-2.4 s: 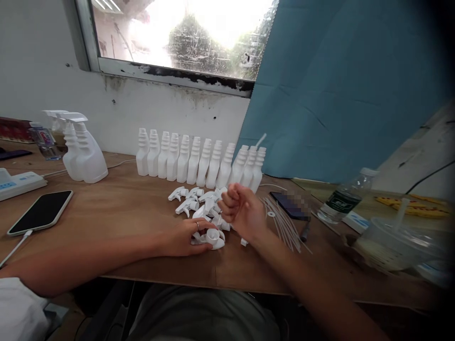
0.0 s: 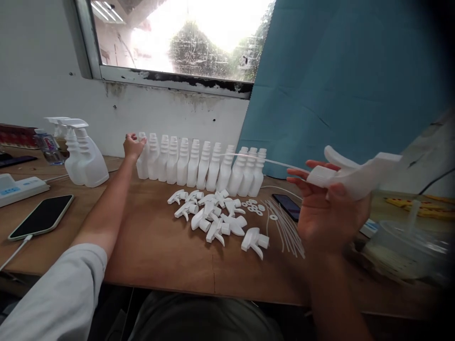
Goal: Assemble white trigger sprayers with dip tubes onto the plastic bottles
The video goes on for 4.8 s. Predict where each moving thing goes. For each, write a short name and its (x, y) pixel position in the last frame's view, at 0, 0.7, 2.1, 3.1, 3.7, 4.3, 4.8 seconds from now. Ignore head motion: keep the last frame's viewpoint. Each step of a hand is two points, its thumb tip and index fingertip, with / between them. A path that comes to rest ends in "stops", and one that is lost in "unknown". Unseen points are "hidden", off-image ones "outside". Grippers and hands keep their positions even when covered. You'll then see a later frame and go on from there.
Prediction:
white trigger sprayer: (355, 177) (354, 171) (227, 168) (228, 168) (225, 170) (226, 170) (222, 171)
white plastic bottle: (142, 160) (144, 148) (214, 234) (210, 237) stops
thin plastic dip tube: (267, 161) (253, 148) hidden hidden hidden hidden hidden
left hand: (145, 139)/(135, 134) (160, 144)/(162, 131) (213, 222)/(223, 208) (229, 170)/(215, 167) (228, 174)/(212, 170) (225, 173)/(217, 168) (190, 220)/(195, 199)
right hand: (326, 181)/(329, 168) (343, 176)/(323, 165) (224, 183)/(225, 178) (224, 192)/(215, 195) (231, 192)/(215, 201) (225, 190)/(215, 199) (213, 204)/(197, 190)

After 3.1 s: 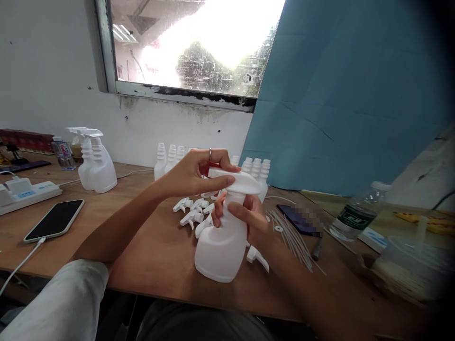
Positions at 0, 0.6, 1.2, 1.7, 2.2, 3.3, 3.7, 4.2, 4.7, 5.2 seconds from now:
white trigger sprayer: (238, 182) (236, 184) (236, 184) (232, 185) (165, 117) (109, 136) stops
white plastic bottle: (221, 246) (220, 248) (220, 248) (221, 250) (171, 174) (116, 171) stops
white trigger sprayer: (183, 205) (183, 205) (183, 205) (183, 205) (183, 205) (183, 205) (183, 205) (184, 205) (180, 202) (206, 221)
small white gasket ring: hidden hidden hidden hidden hidden hidden hidden (277, 227) (270, 213) (251, 214)
left hand: (239, 184)/(224, 179) (238, 187)/(222, 183) (234, 185)/(226, 181) (199, 229)/(202, 208) (159, 192)/(155, 178) (118, 180)/(107, 171) (150, 187)/(146, 181) (181, 213)/(190, 202) (179, 208)/(185, 200) (204, 225)/(200, 224)
right hand: (233, 203)/(224, 206) (240, 203)/(224, 211) (234, 202)/(224, 210) (223, 214)/(207, 201) (254, 212)/(250, 179) (273, 202)/(268, 204) (266, 222)/(260, 222) (279, 230)/(278, 229) (270, 213)/(271, 217) (259, 216)/(253, 213)

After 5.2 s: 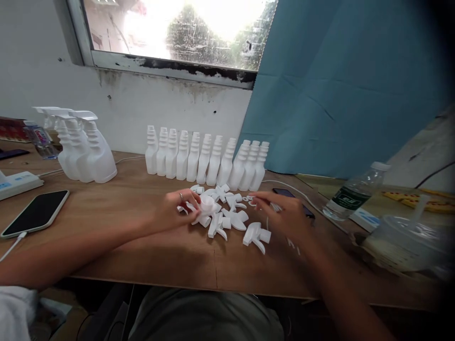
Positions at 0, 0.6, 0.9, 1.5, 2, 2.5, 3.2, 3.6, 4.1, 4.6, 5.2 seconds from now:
white trigger sprayer: (201, 207) (210, 238) (210, 239) (211, 242) (214, 240) (214, 240) (214, 238) (213, 238) (213, 239) (213, 242) (213, 246)
thin plastic dip tube: hidden hidden hidden hidden hidden hidden (279, 171) (236, 164) (227, 177) (228, 181) (224, 187)
small white gasket ring: (248, 198) (214, 230) (214, 232) hidden hidden hidden hidden hidden hidden hidden hidden
left hand: (199, 211)/(195, 210) (206, 243)/(210, 232) (205, 242)/(215, 234) (210, 249)/(214, 239) (210, 249)/(212, 238) (209, 250)/(213, 237) (209, 249)/(218, 227) stops
right hand: (257, 200)/(251, 197) (227, 241)/(215, 235) (223, 243)/(214, 240) (220, 246)/(213, 237) (271, 209)/(276, 216) (267, 209)/(277, 214) (281, 175)/(280, 177) (235, 176)/(237, 191) (221, 187)/(232, 209) (221, 192)/(230, 215) (217, 197)/(218, 211)

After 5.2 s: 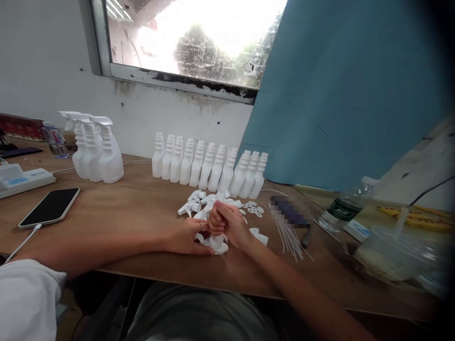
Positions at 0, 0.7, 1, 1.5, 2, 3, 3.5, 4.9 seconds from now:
white trigger sprayer: (215, 243) (331, 187) (337, 182) (331, 183) (315, 181) (240, 162) (242, 166) (244, 166)
white plastic bottle: (158, 157) (158, 157) (161, 155) (177, 142) (200, 160) (225, 222) (227, 227) (239, 227)
thin plastic dip tube: (227, 189) (258, 161) (260, 167) (248, 164) (254, 171) hidden hidden hidden
left hand: (215, 249)/(216, 235) (174, 128)/(169, 121) (163, 146)/(157, 139) (179, 149)/(188, 136) (203, 170)/(216, 161) (221, 193)/(226, 172) (234, 164)/(221, 163) (201, 216)/(206, 195)
right hand: (221, 197)/(221, 211) (295, 185)/(317, 171) (307, 181)/(328, 171) (302, 181)/(321, 170) (292, 180)/(301, 170) (238, 178)/(247, 173) (240, 184)/(224, 184) (240, 191)/(224, 194)

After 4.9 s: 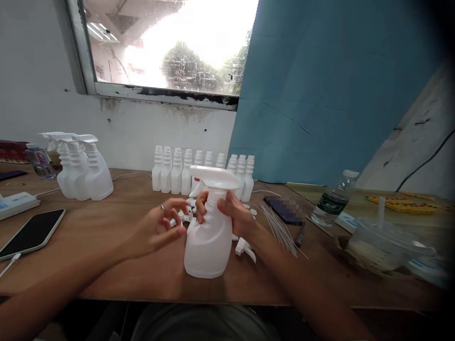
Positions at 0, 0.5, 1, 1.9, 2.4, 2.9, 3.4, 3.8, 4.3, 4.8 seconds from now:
white trigger sprayer: (215, 178) (209, 181) (114, 149) (101, 140) stops
white plastic bottle: (208, 242) (202, 249) (126, 193) (114, 177) stops
white trigger sprayer: (180, 217) (180, 217) (180, 217) (180, 217) (184, 215) (182, 216) (179, 214) (200, 251) (201, 255) (200, 254)
small white gasket ring: hidden hidden hidden hidden hidden (245, 215) (244, 214) (223, 237) (208, 249) hidden
left hand: (186, 229)/(191, 207) (186, 262)/(185, 243) (120, 207)/(110, 201) (119, 186)/(98, 190) (189, 219)/(193, 211) (189, 221)/(195, 213) (186, 218)/(188, 208) (203, 260)/(206, 242) (204, 264)/(205, 254) (203, 267)/(205, 257)
right hand: (216, 202)/(204, 205) (199, 212)/(187, 204) (227, 228)/(226, 203) (259, 202)/(261, 211) (251, 216)/(246, 214) (249, 216)/(245, 214) (248, 213)/(249, 216) (232, 238)/(229, 240) (219, 259)/(205, 254) (216, 259)/(204, 255)

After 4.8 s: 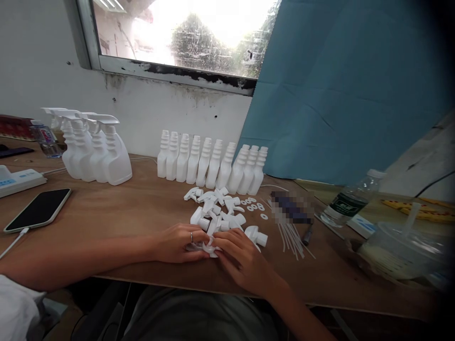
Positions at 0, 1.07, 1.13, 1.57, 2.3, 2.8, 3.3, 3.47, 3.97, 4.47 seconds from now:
thin plastic dip tube: hidden hidden hidden hidden (286, 164) (227, 187) (227, 187) (226, 190) (226, 190) (212, 197)
left hand: (206, 257)/(208, 247) (206, 256)/(207, 246) (207, 256)/(208, 243) (207, 258)/(211, 244) (211, 256)/(217, 237) (213, 256)/(215, 239) (213, 256)/(210, 243) (212, 257)/(212, 242) (214, 257)/(210, 243) (215, 257)/(211, 248)
right hand: (221, 251)/(209, 247) (225, 245)/(213, 240) (234, 235)/(224, 228) (284, 214)/(290, 219) (289, 170)/(287, 173) (229, 180)/(229, 206) (225, 189)/(228, 214) (222, 194)/(227, 216) (222, 194)/(226, 218) (205, 208)/(214, 229)

